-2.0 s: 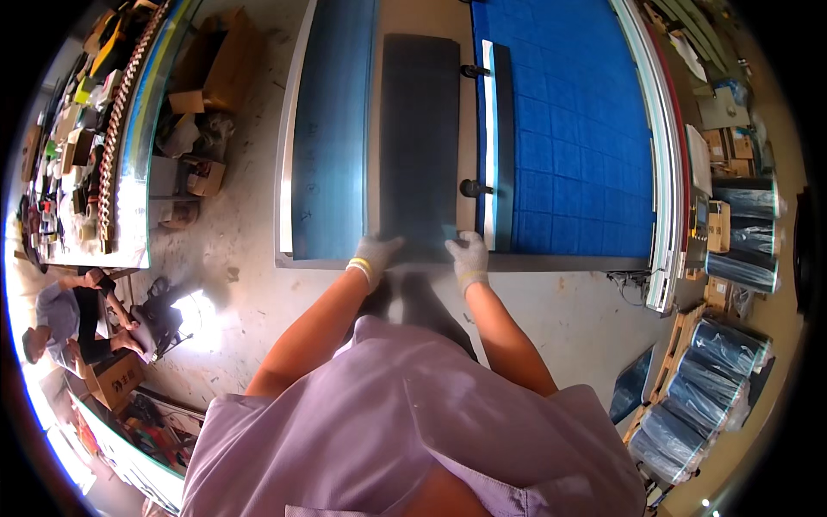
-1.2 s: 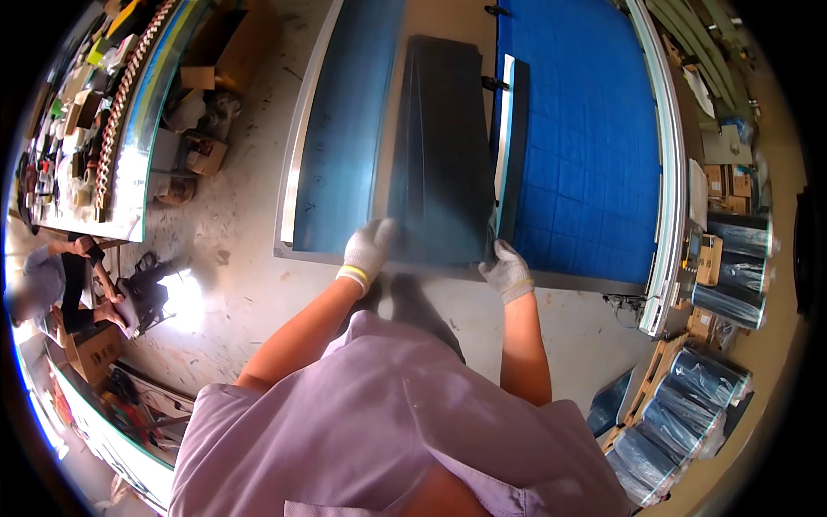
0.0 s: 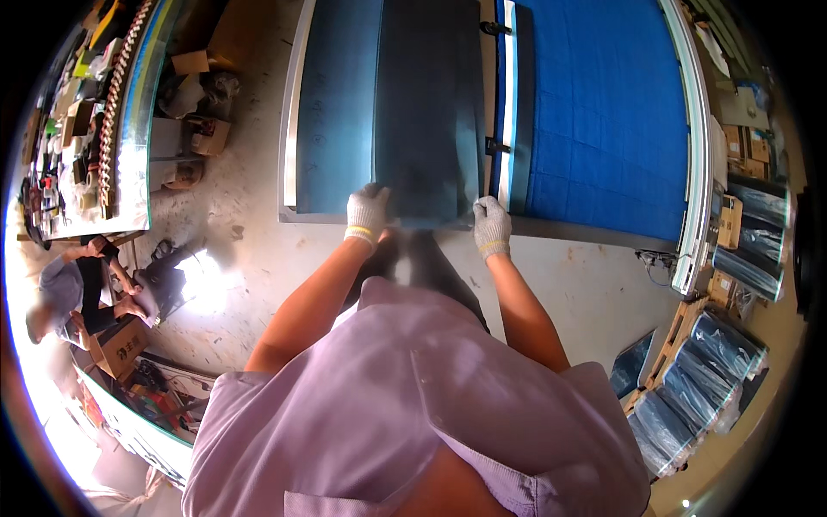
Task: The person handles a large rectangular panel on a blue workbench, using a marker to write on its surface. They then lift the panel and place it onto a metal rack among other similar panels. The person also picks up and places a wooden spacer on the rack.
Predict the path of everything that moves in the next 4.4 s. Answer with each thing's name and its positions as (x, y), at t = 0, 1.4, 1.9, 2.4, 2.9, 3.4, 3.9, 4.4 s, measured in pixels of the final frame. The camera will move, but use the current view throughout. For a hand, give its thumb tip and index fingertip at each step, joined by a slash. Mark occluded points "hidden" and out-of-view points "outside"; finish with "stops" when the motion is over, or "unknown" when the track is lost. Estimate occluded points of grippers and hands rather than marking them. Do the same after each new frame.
stack of dark rectangular sheets: (429, 103) (435, 113) (424, 108) (421, 96) (476, 97) (426, 93) (430, 90) (440, 95)
left hand: (387, 188)/(390, 192) (386, 208)/(384, 204) (369, 204)/(366, 202) (356, 198)/(356, 191) (416, 214)/(420, 176) (389, 184)/(381, 174) (408, 188)/(394, 165) (373, 180)/(381, 186)
right hand: (477, 206)/(478, 204) (409, 214)/(401, 198) (456, 200)/(481, 195) (496, 192)/(498, 184) (550, 198)/(549, 192) (475, 194)/(481, 182) (460, 185)/(479, 175) (509, 145)/(504, 139)

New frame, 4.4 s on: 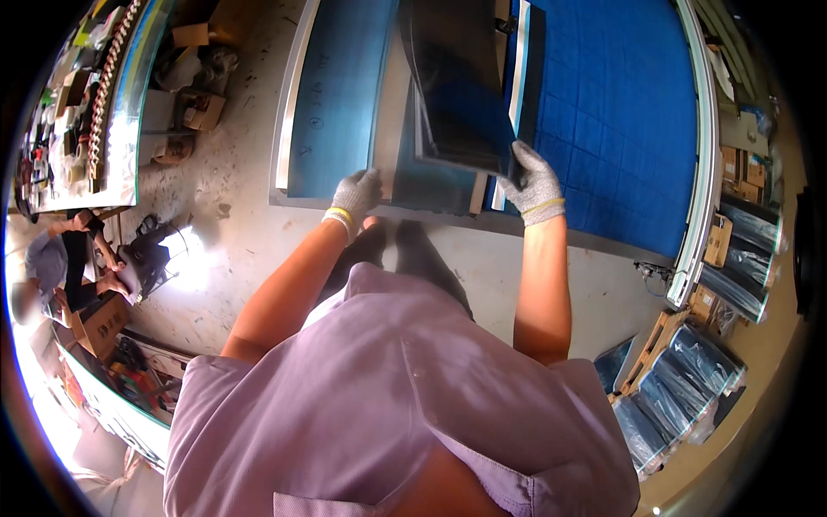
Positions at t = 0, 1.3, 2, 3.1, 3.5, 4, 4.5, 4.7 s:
stack of dark rectangular sheets: (452, 88) (456, 95) (438, 111) (637, 249) (625, 198) (576, 181) (626, 199) (649, 208)
left hand: (373, 167)/(379, 174) (388, 194)/(390, 188) (404, 187)/(403, 182) (605, 225)/(607, 218) (588, 203)/(587, 195) (537, 194)/(542, 197) (620, 215)/(617, 220) (644, 222)/(640, 225)
right hand: (517, 146)/(511, 140) (496, 175)/(504, 168) (465, 174)/(473, 170) (664, 274)/(667, 262) (658, 202)/(653, 194) (695, 200)/(694, 199) (687, 227)/(686, 231) (687, 227)/(686, 231)

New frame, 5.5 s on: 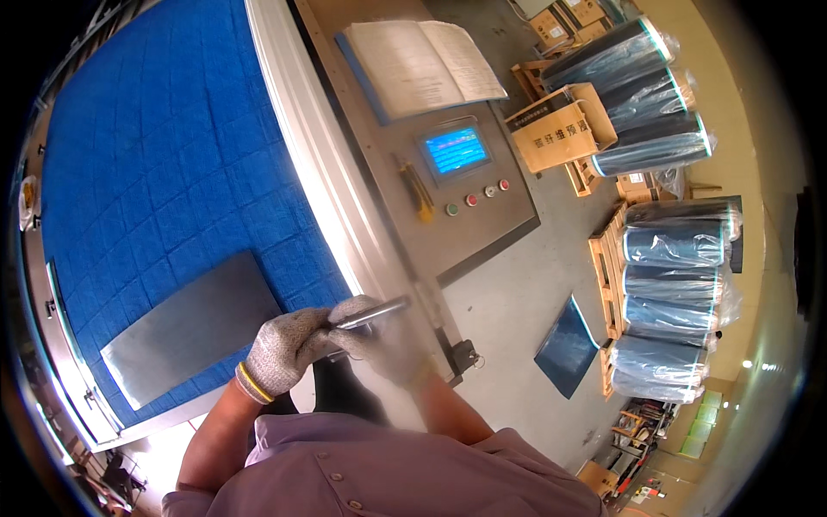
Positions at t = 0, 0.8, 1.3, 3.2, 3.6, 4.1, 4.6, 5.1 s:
black marker pen: (370, 314) (255, 299) (255, 314) stops
left hand: (322, 335)/(328, 318) (191, 342)/(184, 337) (171, 343)/(155, 327) unknown
right hand: (331, 337)/(333, 323) (249, 288)/(244, 280) (256, 314)/(245, 304) (252, 320)/(241, 305) unknown

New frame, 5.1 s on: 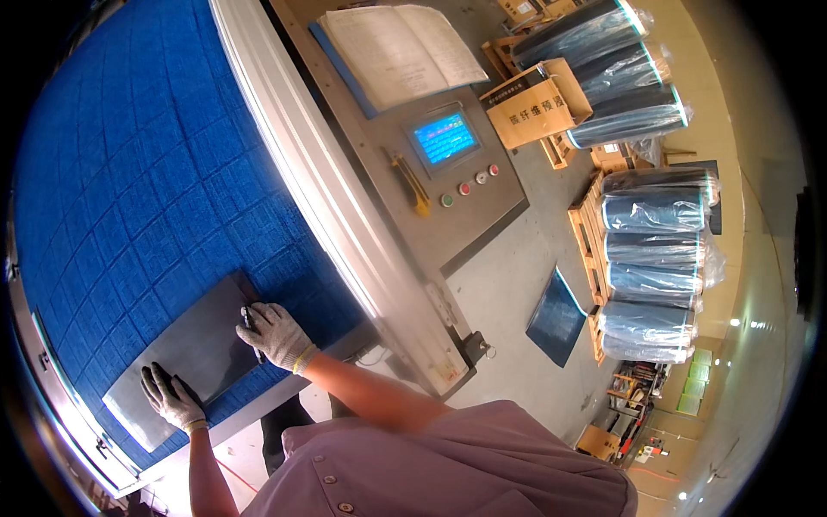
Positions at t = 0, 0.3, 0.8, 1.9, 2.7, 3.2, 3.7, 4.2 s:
stack of dark rectangular sheets: (189, 357) (189, 357) (188, 357) (187, 356) (180, 377) (182, 370) hidden hidden
black marker pen: (252, 333) (252, 333) (254, 331) (272, 362) (211, 388) (220, 379) stops
right hand: (254, 339)/(239, 325) (254, 338)/(239, 324) (255, 334)/(241, 321) (260, 362)/(256, 350) (197, 385)/(196, 381) (204, 377)/(203, 373) stops

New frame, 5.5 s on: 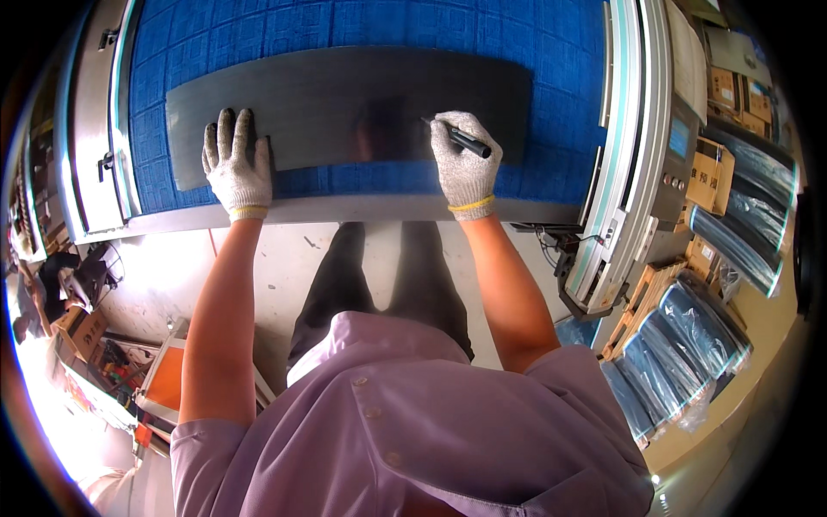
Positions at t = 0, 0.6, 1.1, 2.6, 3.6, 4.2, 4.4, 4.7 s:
black marker pen: (459, 137) (474, 140) (491, 136) (496, 144) stops
right hand: (437, 123)/(442, 122) (455, 127)/(460, 124) (468, 124)/(471, 125) (478, 135)/(484, 134) stops

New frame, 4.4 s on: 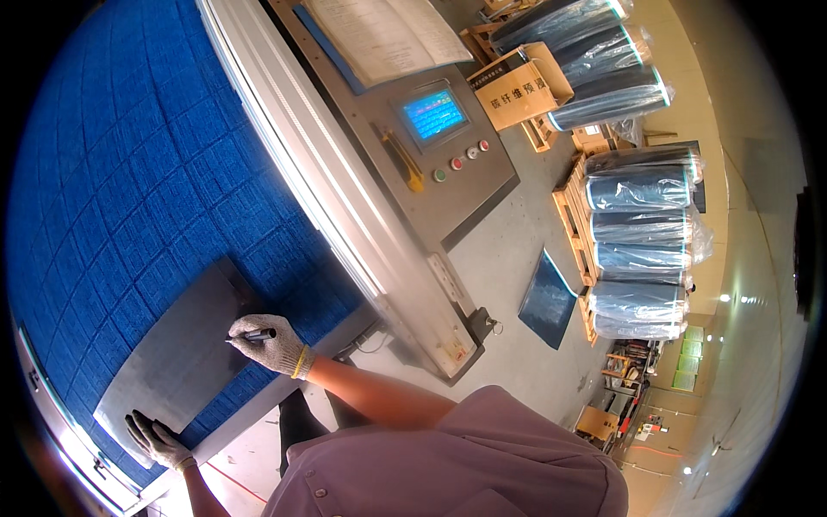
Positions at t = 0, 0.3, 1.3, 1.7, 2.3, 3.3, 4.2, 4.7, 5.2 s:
black marker pen: (252, 336) (252, 336) (253, 334) (253, 335) (253, 334) (262, 334) (260, 327) (273, 322) (277, 320)

